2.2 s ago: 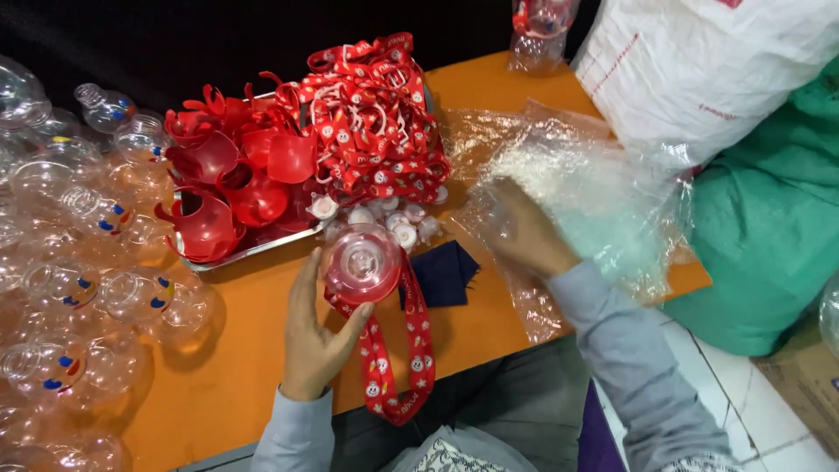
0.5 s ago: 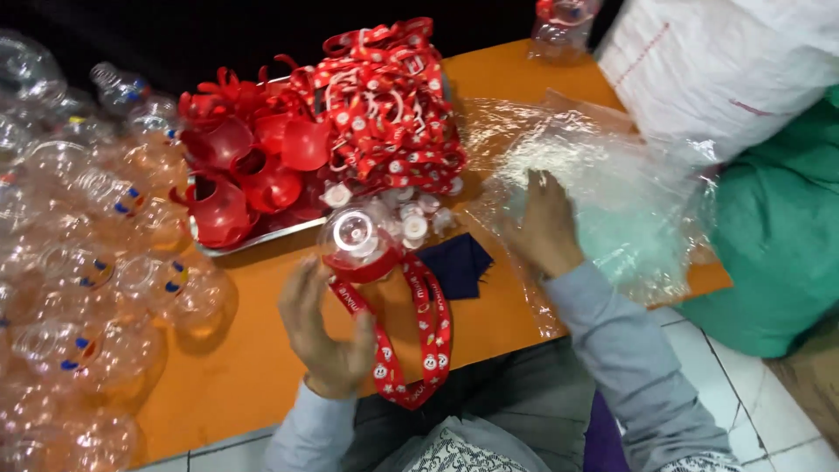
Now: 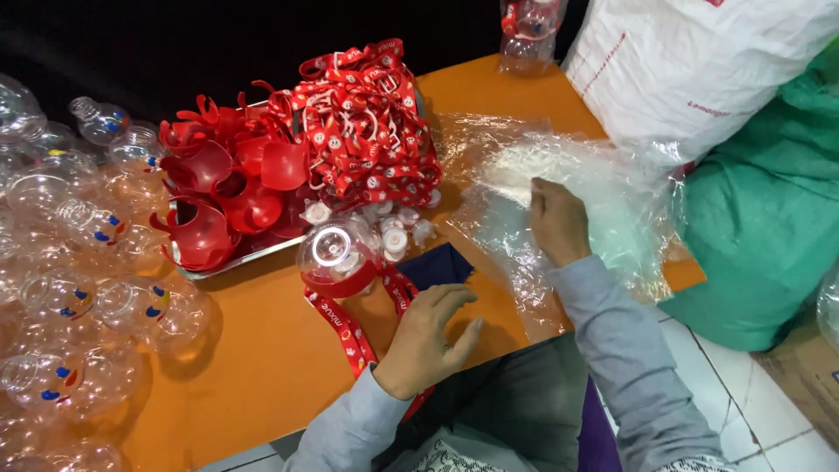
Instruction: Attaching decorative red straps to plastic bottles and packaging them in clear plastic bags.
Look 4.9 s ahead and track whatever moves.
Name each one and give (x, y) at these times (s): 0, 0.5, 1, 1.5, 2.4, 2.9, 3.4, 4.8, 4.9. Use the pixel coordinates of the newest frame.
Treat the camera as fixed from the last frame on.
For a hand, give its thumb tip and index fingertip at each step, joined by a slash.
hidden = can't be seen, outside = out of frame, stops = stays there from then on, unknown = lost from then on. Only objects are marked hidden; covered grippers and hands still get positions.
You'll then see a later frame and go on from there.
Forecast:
clear plastic bag: (557, 216) (494, 141) (462, 196) (461, 248) (411, 292) (423, 350) (448, 360) (454, 329) (447, 294)
left hand: (479, 321)/(475, 298) (492, 284)/(461, 244) (452, 241)/(456, 227) (440, 285)/(434, 248) (327, 331)/(330, 317) (344, 336)/(345, 336) (357, 340)/(361, 333) (324, 308)/(333, 313) (315, 296)/(322, 300)
right hand: (537, 191)/(533, 179) (553, 165)/(523, 163) (523, 222)/(513, 217) (523, 240)/(512, 236) (495, 261)/(483, 256) (481, 276)/(423, 295) (385, 343)/(355, 347) (390, 284)/(383, 293) (378, 271)/(375, 272)

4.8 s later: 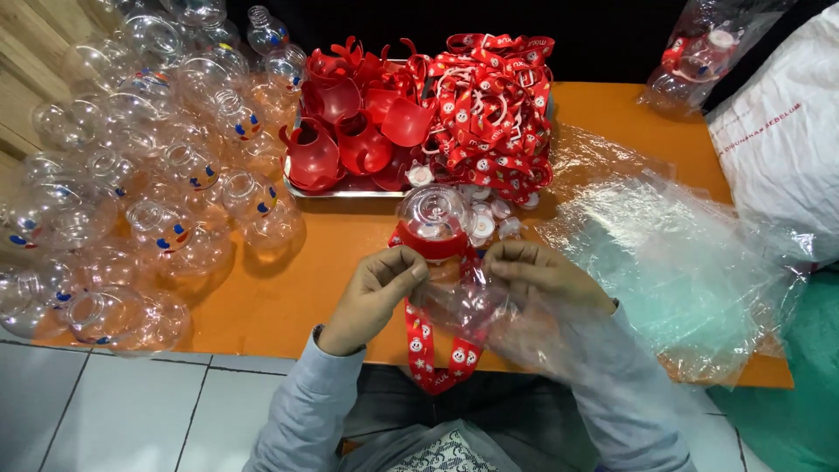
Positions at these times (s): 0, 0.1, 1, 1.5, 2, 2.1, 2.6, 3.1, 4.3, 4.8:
clear plastic bag: (537, 334) (544, 299) (459, 147) (441, 138) (444, 135) (449, 135) (429, 139) (438, 139) (447, 161) (450, 169)
left hand: (424, 266)/(428, 275) (419, 253)/(422, 260) (402, 201)/(407, 203) (401, 202)/(405, 205) (402, 197)/(408, 200) (396, 197)/(407, 196) (404, 201)/(412, 212) (446, 262)/(391, 178) (464, 267)/(420, 184) (469, 264)/(428, 189)
right hand: (487, 269)/(476, 274) (482, 253)/(477, 253) (458, 191)/(461, 193) (491, 210)/(460, 172) (425, 257)/(451, 188) (429, 259)/(454, 188) (429, 255)/(455, 188) (428, 258)/(459, 196) (459, 247)/(485, 191) (467, 245)/(477, 187)

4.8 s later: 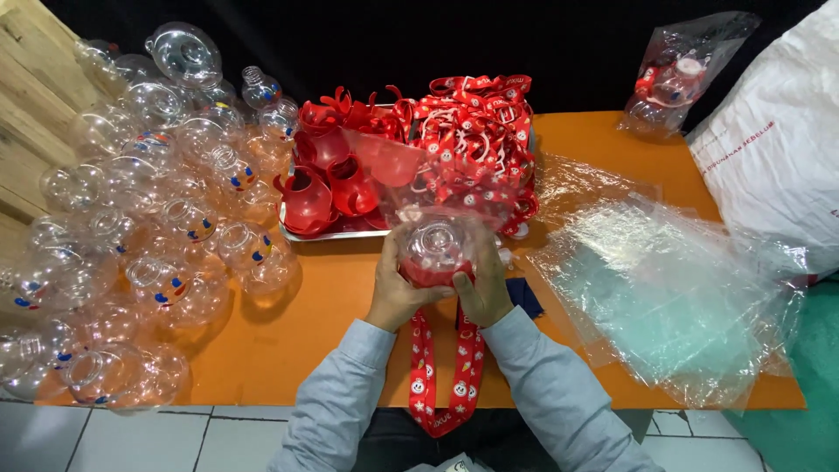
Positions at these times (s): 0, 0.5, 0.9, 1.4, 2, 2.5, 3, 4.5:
left hand: (461, 294)/(416, 224) (461, 290)/(416, 222) (460, 293)/(411, 215) (458, 292)/(413, 219) (454, 294)/(407, 221) (452, 290)/(408, 224) (452, 289)/(401, 213) (399, 237)/(407, 231)
right hand: (456, 276)/(463, 219) (464, 271)/(462, 216) (458, 262)/(463, 219) (459, 258)/(468, 218) (483, 238)/(464, 250) (479, 230)/(470, 240) (451, 290)/(444, 232) (463, 238)/(459, 237)

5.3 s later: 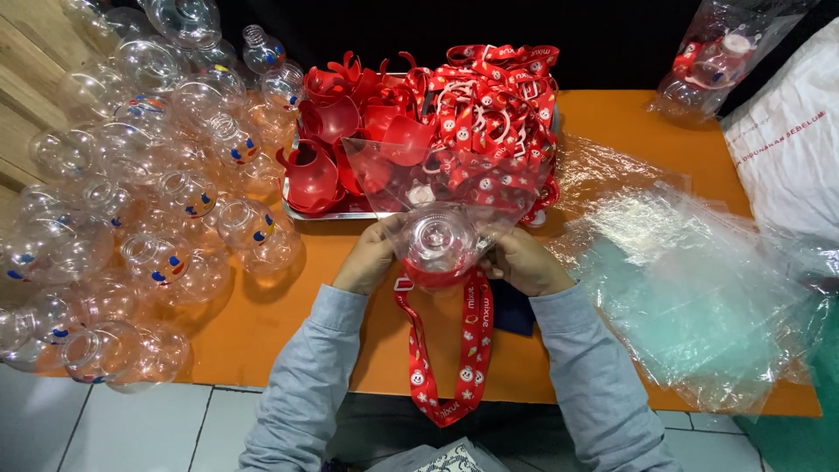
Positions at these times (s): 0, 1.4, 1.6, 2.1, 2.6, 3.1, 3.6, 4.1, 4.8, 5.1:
clear plastic bottle with red cape and strap: (438, 249) (430, 297) (425, 299) (443, 275) (447, 253) (447, 261) stops
clear plastic bag: (443, 199) (411, 352) (408, 358) (443, 271) (466, 199) (463, 219) (464, 220) (464, 218) (463, 218) (463, 228)
left hand: (421, 233)/(425, 215) (412, 259)/(416, 233) (377, 279)/(397, 242) (415, 278)/(410, 260) (399, 257)/(412, 263) (405, 272)/(413, 269) (413, 267)/(419, 270) (414, 268)/(421, 271) (409, 272)/(413, 277) (412, 273)/(412, 279)
right hand: (476, 227)/(472, 236) (468, 269)/(462, 261) (463, 321)/(463, 276) (461, 290)/(457, 257) (487, 226)/(463, 257) (498, 246)/(479, 274) (499, 257)/(488, 282) (487, 267)/(478, 277) (487, 256)/(478, 267) (479, 255)/(473, 263)

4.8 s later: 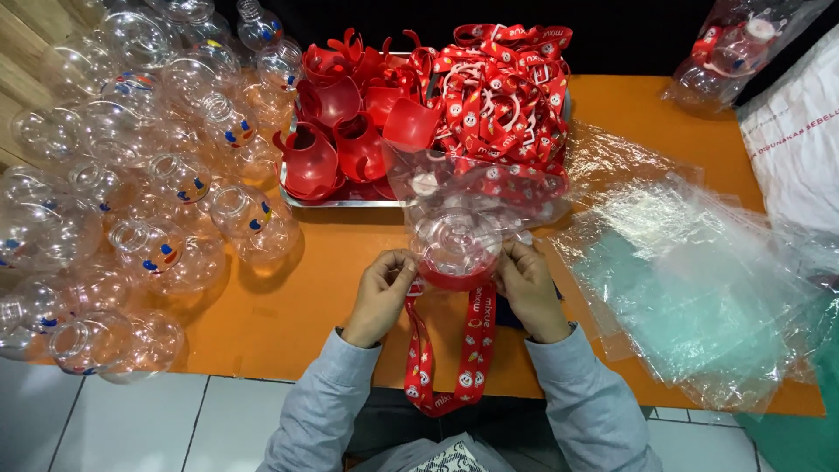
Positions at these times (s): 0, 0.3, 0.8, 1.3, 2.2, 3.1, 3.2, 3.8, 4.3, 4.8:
clear plastic bottle with red cape and strap: (456, 252) (455, 254) (456, 250) (457, 255) (459, 255) (424, 256) (425, 257) (418, 264) (419, 257) (420, 258)
clear plastic bag: (469, 210) (469, 220) (463, 233) (463, 234) (460, 237) (420, 244) (421, 245) (422, 254) (417, 244) (416, 249)
left hand: (412, 265)/(417, 271) (415, 266)/(415, 272) (411, 269)/(409, 275) (434, 246)/(441, 250) (428, 255)/(426, 264) (408, 259)/(403, 254) (407, 263)/(400, 259) (415, 322)/(385, 221) (449, 297)/(439, 242) (417, 303)/(409, 239)
right hand: (494, 250)/(484, 261) (486, 249)/(479, 257) (486, 254)/(485, 267) (489, 253)/(491, 265) (483, 258)/(490, 252) (463, 267)/(465, 273) (463, 265)/(464, 274) (434, 311)/(474, 227) (421, 284)/(459, 228) (436, 297)/(443, 243)

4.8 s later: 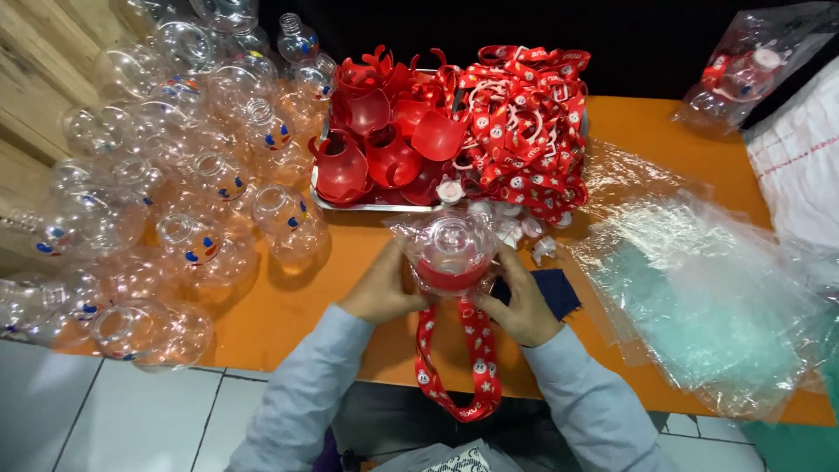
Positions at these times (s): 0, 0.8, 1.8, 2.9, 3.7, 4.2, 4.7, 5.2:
clear plastic bottle with red cape and strap: (451, 254) (451, 252) (456, 258) (452, 279) (465, 282) (460, 274) (453, 278) (440, 278)
clear plastic bag: (447, 246) (449, 247) (453, 267) (452, 269) (458, 270) (454, 263) (453, 261) (435, 264)
left hand: (448, 297)/(440, 237) (411, 268)/(416, 270) (399, 278)/(412, 217) (427, 278)/(434, 240) (445, 240)/(427, 232) (435, 235)/(421, 229) (412, 230)/(422, 215) (394, 255)/(387, 244)
right hand: (465, 292)/(473, 242) (485, 264)/(477, 261) (506, 268)/(498, 212) (488, 299)/(465, 259) (483, 251)/(486, 224) (491, 221)/(489, 218) (515, 233)/(504, 216) (440, 305)/(467, 293)

